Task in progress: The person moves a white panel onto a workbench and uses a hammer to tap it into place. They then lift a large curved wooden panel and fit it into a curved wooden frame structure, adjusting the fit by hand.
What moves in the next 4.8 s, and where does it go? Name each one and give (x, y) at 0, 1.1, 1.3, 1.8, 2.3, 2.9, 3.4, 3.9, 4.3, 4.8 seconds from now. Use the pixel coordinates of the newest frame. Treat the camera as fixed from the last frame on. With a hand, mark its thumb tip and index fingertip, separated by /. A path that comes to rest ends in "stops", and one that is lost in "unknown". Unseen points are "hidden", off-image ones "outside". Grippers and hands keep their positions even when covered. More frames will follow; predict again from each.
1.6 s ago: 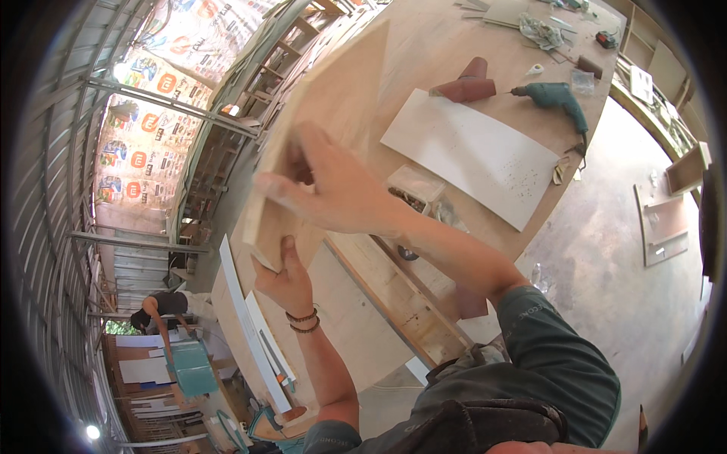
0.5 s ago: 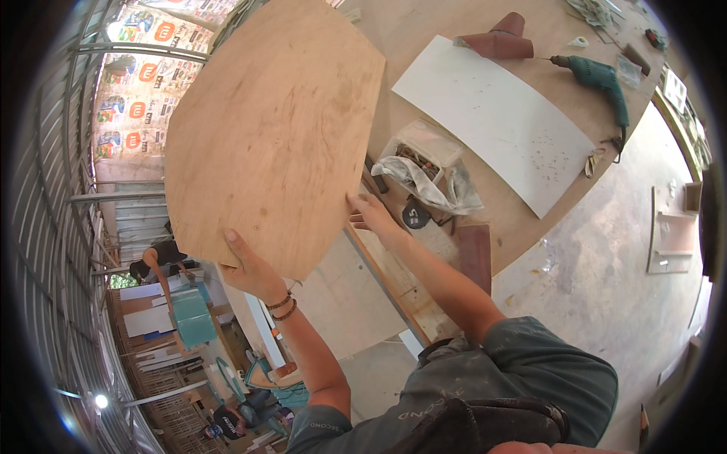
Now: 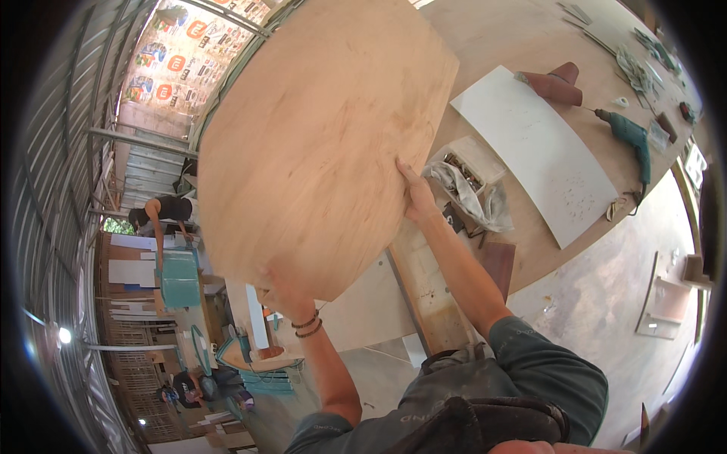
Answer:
white-faced plywood panel: (318, 148) (198, 334) (193, 345) (186, 432) (190, 423) (264, 382) (346, 350) (378, 347) (383, 349) (393, 341)
long wooden saw fence: (423, 278) (423, 278) (423, 278) (423, 278) (423, 278) (423, 278) (423, 278) (423, 278) (423, 278) (378, 311)
left hand: (261, 266)/(273, 262) (272, 413)/(268, 390) (267, 386)/(265, 385) (231, 440)/(212, 432) (221, 442)/(215, 436) (223, 415)/(228, 405) (289, 354)/(293, 352) (325, 349)/(333, 351) (330, 349)/(341, 358) (336, 350)/(341, 354)
right hand: (400, 161)/(389, 160) (249, 370)/(249, 340) (240, 402)/(239, 376) (271, 421)/(262, 424) (265, 436)/(246, 434) (288, 336)/(301, 316) (387, 348)/(410, 340) (417, 351)/(431, 351) (433, 362)/(444, 362) (441, 359)/(451, 348)

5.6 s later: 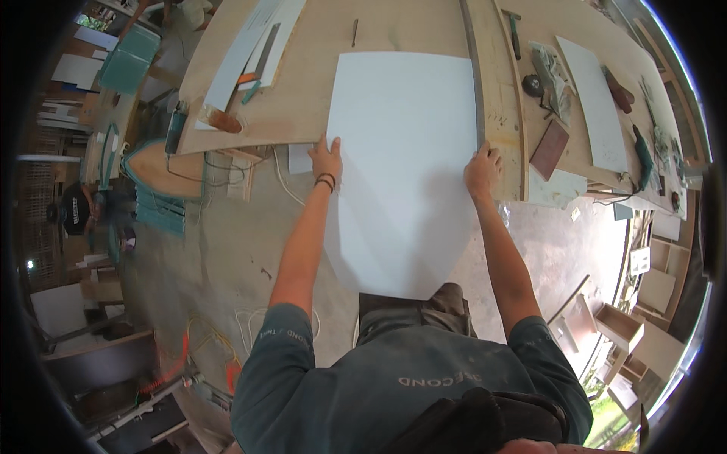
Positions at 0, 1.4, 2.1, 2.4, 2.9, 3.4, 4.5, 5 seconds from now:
white-faced plywood panel: (401, 159) (408, 141) (417, 151) (420, 152) (418, 138) (417, 125) (415, 149) (415, 150)
long wooden saw fence: (496, 79) (489, 69) (452, 35) (452, 35) (452, 35) (492, 63) (511, 95) (511, 95)
left hand: (338, 141)/(320, 136) (379, 140)/(357, 112) (380, 137)/(357, 111) (383, 132)/(361, 107) (385, 115)/(362, 91) (384, 120)/(363, 92) (382, 126)/(363, 93) (384, 114)/(369, 84)
right hand: (475, 156)/(488, 142) (494, 148)/(506, 149) (463, 252)/(484, 277) (465, 260)/(473, 277) (469, 239)/(474, 259) (480, 156)/(506, 161) (487, 230)/(486, 252) (491, 232)/(488, 253)

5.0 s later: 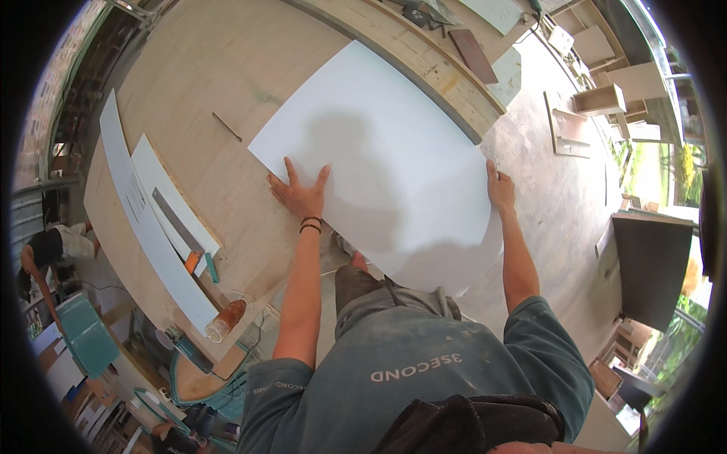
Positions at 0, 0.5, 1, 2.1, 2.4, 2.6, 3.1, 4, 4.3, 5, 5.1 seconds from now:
white-faced plywood panel: (381, 168) (375, 165) (365, 170) (381, 157) (391, 168) (383, 165) (384, 166) (373, 157) stops
long wooden saw fence: (403, 48) (395, 44) (389, 33) (393, 43) (392, 47) (384, 45) (382, 34) stops
left hand: (328, 169)/(285, 159) (329, 168)/(286, 159) (332, 169)/(290, 160) (322, 172)/(281, 161) (318, 174)/(278, 165) (317, 177)/(276, 169) (326, 168)/(285, 160) (317, 152)/(277, 146) stops
right hand: (490, 163)/(496, 174) (417, 97)/(430, 87) (403, 70)/(419, 68) (425, 82)/(434, 72) (535, 128)/(521, 136) (511, 109)/(494, 106) (513, 195)/(524, 197) (483, 230)/(472, 231) (482, 228)/(471, 230) (482, 225)/(471, 227) (485, 220)/(476, 221)

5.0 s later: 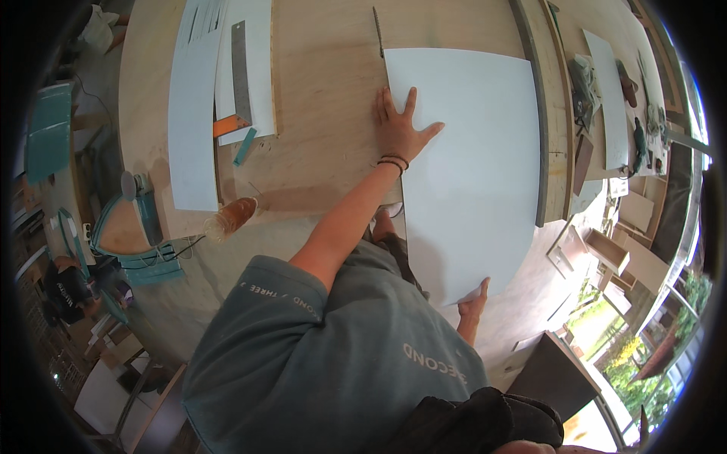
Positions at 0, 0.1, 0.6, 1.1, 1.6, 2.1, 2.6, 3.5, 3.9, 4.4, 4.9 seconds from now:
left hand: (441, 126)/(414, 91) (441, 126)/(412, 91) (441, 134)/(412, 96) (429, 137)/(402, 99) (421, 134)/(393, 97) stops
right hand: (490, 278)/(477, 271) (494, 276)/(483, 269) (494, 279)/(481, 278) (513, 250)/(523, 256) (535, 125)/(545, 133) (531, 104)/(537, 111) stops

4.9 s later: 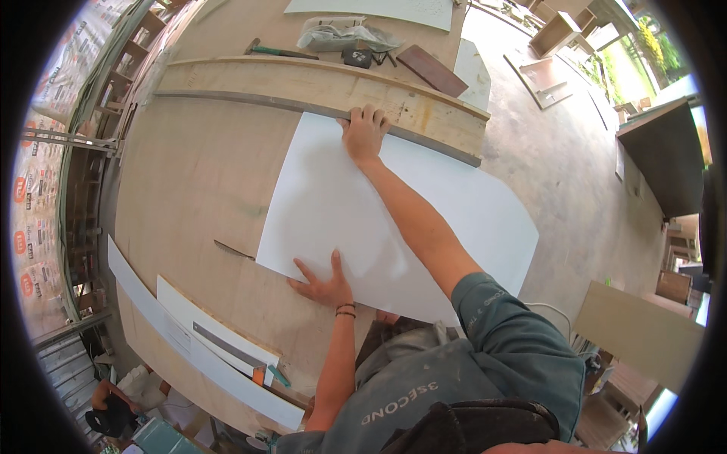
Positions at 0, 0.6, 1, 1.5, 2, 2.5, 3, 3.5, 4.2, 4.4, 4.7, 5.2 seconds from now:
white-faced plywood panel: (386, 221) (387, 222) (384, 222) (378, 239) (391, 221) (382, 218) (380, 216) (378, 215) (385, 213) (390, 213) (388, 214) (370, 216)
long wooden saw fence: (332, 91) (335, 93) (349, 94) (335, 90) (324, 72) stops
left hand: (336, 256)/(295, 262) (335, 257)/(294, 263) (341, 252)/(299, 258) (336, 251)/(299, 259) (337, 249)/(299, 256) (328, 247)/(291, 255) (328, 247)/(290, 255) (311, 261)/(281, 259) (321, 265)/(291, 260) (324, 265)/(294, 261) (326, 265)/(295, 261) (322, 270)/(288, 266)
right hand: (339, 122)/(352, 116) (342, 123)/(352, 117) (541, 121)/(542, 111) (496, 106)/(481, 114) (500, 174)/(503, 179) (494, 171)/(496, 177) (490, 169)/(496, 174) (472, 163)/(490, 153) (488, 166)/(498, 160) (490, 166)/(500, 160) (485, 165)/(497, 161) (483, 175)/(498, 168)

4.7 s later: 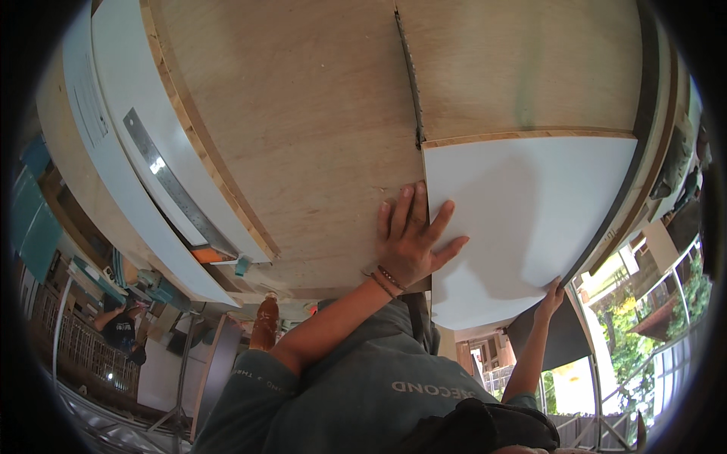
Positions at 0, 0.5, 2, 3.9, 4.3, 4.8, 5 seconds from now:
white-faced plywood panel: (513, 225) (504, 203) (513, 253) (527, 252) (527, 255) (516, 260) hidden
green-handled hammer: hidden hidden hidden (660, 56) hidden (618, 248) (615, 249)
left hand: (462, 239)/(449, 198) (449, 230)/(435, 192) (558, 250)/(566, 222) (571, 247)/(571, 230) (574, 244)/(576, 228) (580, 247)/(577, 228) unknown
right hand: (559, 278)/(558, 273) (549, 270)/(551, 270) (486, 305)/(491, 299) (651, 53)/(650, 52) unknown

